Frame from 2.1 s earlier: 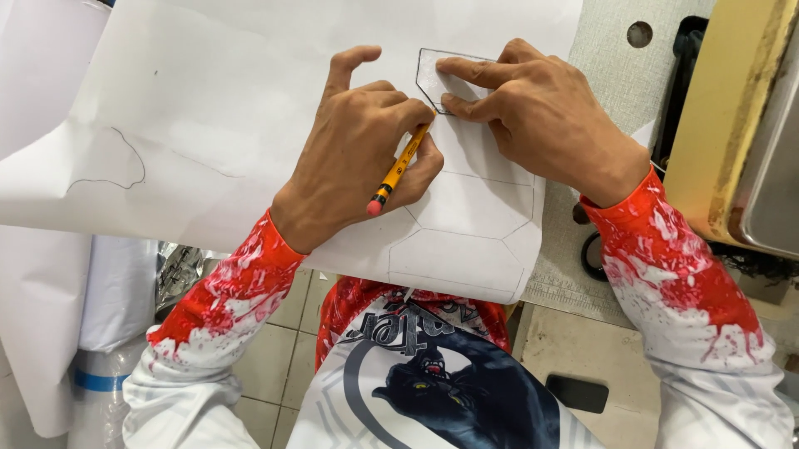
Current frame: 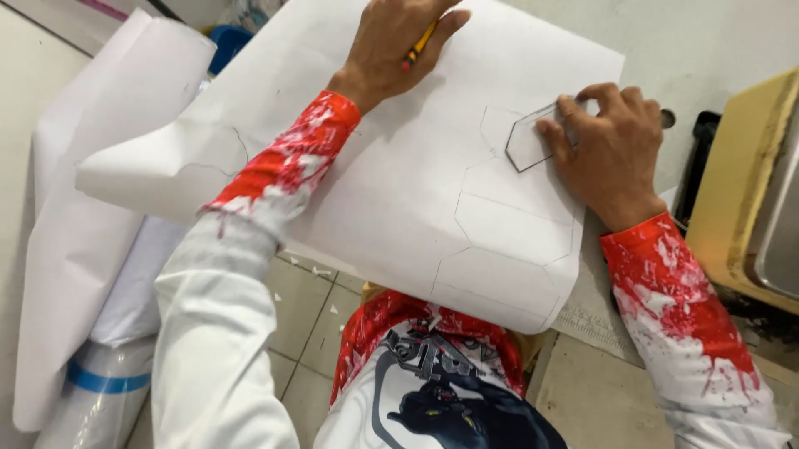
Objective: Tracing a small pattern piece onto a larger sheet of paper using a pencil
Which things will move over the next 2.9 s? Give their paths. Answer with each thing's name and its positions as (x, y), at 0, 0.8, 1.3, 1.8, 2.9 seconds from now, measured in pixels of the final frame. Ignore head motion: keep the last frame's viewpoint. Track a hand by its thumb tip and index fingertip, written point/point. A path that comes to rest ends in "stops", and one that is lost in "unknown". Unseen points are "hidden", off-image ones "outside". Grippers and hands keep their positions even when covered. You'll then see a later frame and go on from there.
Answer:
yellow pencil with pink eraser: hidden (489, 42) (475, 53) (484, 69) (477, 83)
small black-edged pattern piece: (549, 135) (526, 118) (527, 113) (542, 128) (537, 143)
large white paper sheet with traced outlines: hidden (382, 158) (411, 152) (431, 140) (431, 140)
right hand: (540, 123)/(563, 104) (533, 127)/(567, 113) (569, 114)/(578, 100) (577, 137)/(589, 117) (586, 152)/(576, 133)

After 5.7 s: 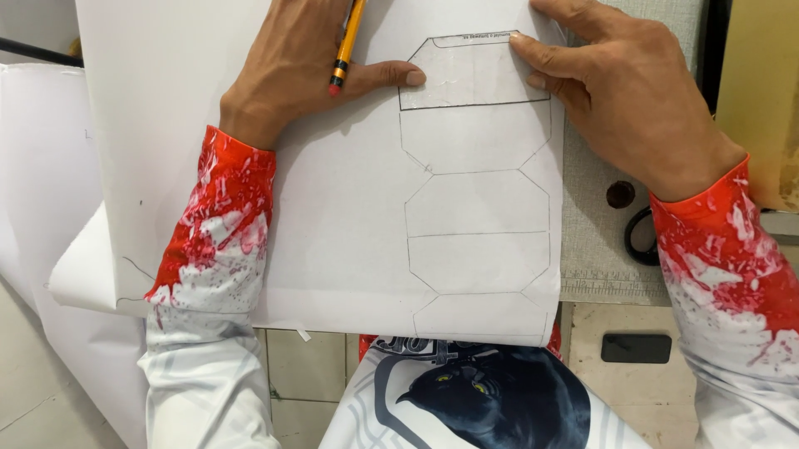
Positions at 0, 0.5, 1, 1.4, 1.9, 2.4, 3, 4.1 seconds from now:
yellow pencil with pink eraser: hidden hidden (371, 45) (432, 97) (440, 108) (440, 112) (482, 200) (692, 12)
small black-edged pattern piece: (473, 72) (473, 74) (477, 72) (488, 77) (497, 75) (490, 77) (484, 74) (485, 72)
right hand: (531, 60)/(514, 41) (540, 61)/(515, 39) (529, 60)/(515, 41) (536, 59)/(511, 45) (536, 65)/(514, 43) (497, 55)/(479, 28) (544, 161)/(536, 140) (606, 51)/(595, 64)

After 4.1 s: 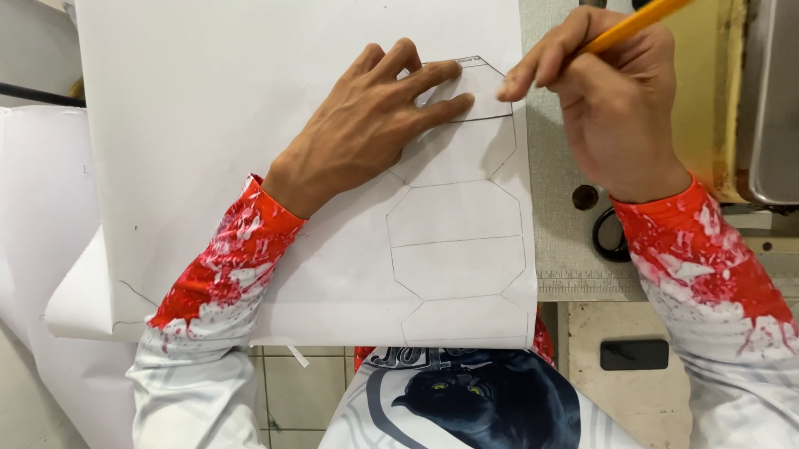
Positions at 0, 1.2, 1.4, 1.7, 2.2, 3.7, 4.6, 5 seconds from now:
yellow pencil with pink eraser: (618, 34) (507, 112) (499, 108) (513, 51) (674, 44) (582, 183) (590, 182) (587, 169)
left hand: (415, 103)/(469, 97) (434, 102)/(448, 105) (429, 110)/(461, 114) (418, 110)/(485, 105) stops
right hand: (553, 69)/(543, 80) (494, 80)/(494, 71) (507, 81)/(494, 67) (499, 50)/(499, 52) (550, 39)/(542, 45) (540, 143)/(533, 127) (544, 142)/(535, 129) (542, 128)/(535, 110)

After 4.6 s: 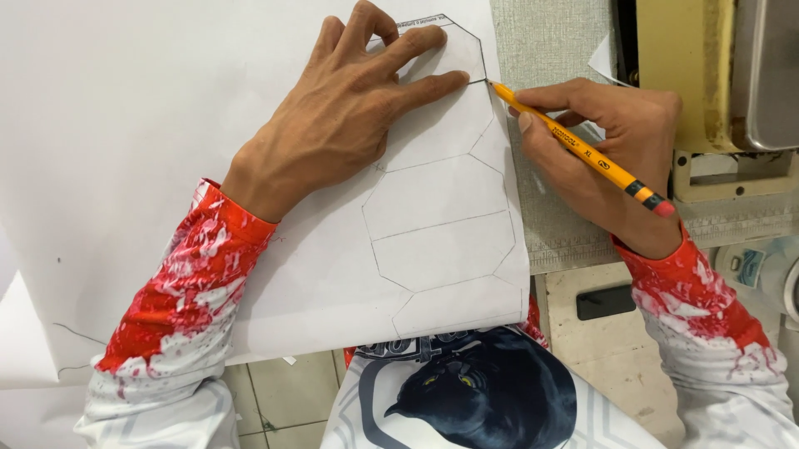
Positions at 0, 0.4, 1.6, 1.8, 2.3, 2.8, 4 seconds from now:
yellow pencil with pink eraser: (579, 147) (575, 134) (560, 43) (561, 40) (591, 54) (601, 61) (545, 52)
small black-edged pattern piece: (424, 59) (424, 58) (424, 60) (426, 60) (424, 61) (425, 60) (407, 64)
left hand: (383, 89)/(462, 74) (386, 85)/(464, 72) (370, 96)/(459, 76) (373, 96)/(458, 78) (376, 94)/(459, 77) (373, 96)/(458, 78) (425, 119)/(456, 79)
right hand: (527, 108)/(515, 94) (523, 93)/(513, 74) (482, 26)/(478, 13) (481, 24)/(476, 10) (503, 35)/(497, 26) (526, 41)/(506, 35) (489, 32)/(482, 4)

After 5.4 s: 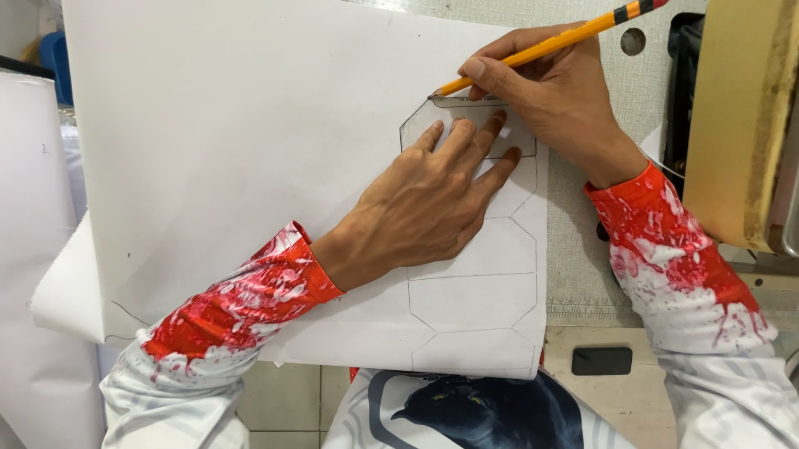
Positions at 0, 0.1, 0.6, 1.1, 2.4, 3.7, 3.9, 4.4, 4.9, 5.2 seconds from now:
yellow pencil with pink eraser: (547, 49) (551, 50) (595, 43) (602, 43) (562, 82) (468, 166) (467, 167) (426, 135) (292, 121) (318, 136)
small black-edged pattern piece: (468, 128) (469, 129) (470, 128) (468, 126) (467, 128) (468, 134) (464, 133) (448, 130) stops
left hand: (485, 206)/(512, 148) (486, 205)/(511, 148) (482, 206)/(518, 148) (481, 206)/(516, 148) (460, 164)/(509, 150) (417, 137)/(438, 142) (427, 136)/(440, 132) (369, 110)/(378, 106) (369, 101)/(362, 95) (387, 120)/(383, 115)
right hand: (462, 64)/(469, 69) (464, 62)/(469, 71) (536, 53)/(528, 67) (547, 47)/(538, 63) (487, 99)/(471, 92) (465, 137)/(464, 137) (458, 146)/(458, 139) (445, 146)/(410, 147) (453, 145)/(401, 157) (457, 145)/(399, 160)

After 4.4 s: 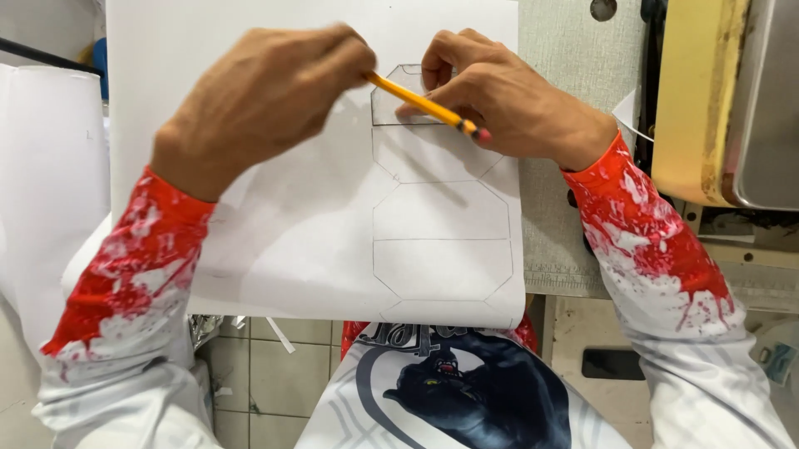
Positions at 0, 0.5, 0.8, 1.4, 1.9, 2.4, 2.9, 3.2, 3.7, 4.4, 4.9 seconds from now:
yellow pencil with pink eraser: (406, 96) (284, 75) (307, 91) (314, 99) (304, 115) (324, 105) (299, 131) (326, 152) (344, 165) (344, 187) (347, 193)
left hand: (355, 73)/(362, 68) (351, 59)/(344, 54) (366, 76)/(364, 73) (359, 84)/(370, 88) (353, 98)/(360, 100) (367, 94)/(379, 95) (348, 113)/(355, 116) (358, 128)/(367, 120) (361, 128)/(366, 130) (366, 149)/(370, 151) (366, 154)/(368, 160)
right hand: (429, 114)/(396, 113) (436, 111)/(387, 122) (439, 112)/(385, 124) (442, 110)/(384, 122) (441, 112)/(384, 124) (438, 113)/(388, 128) (442, 111)/(387, 126) (440, 109)/(387, 124) (444, 108)/(390, 122) (447, 107)/(390, 118) (454, 106)/(391, 115)

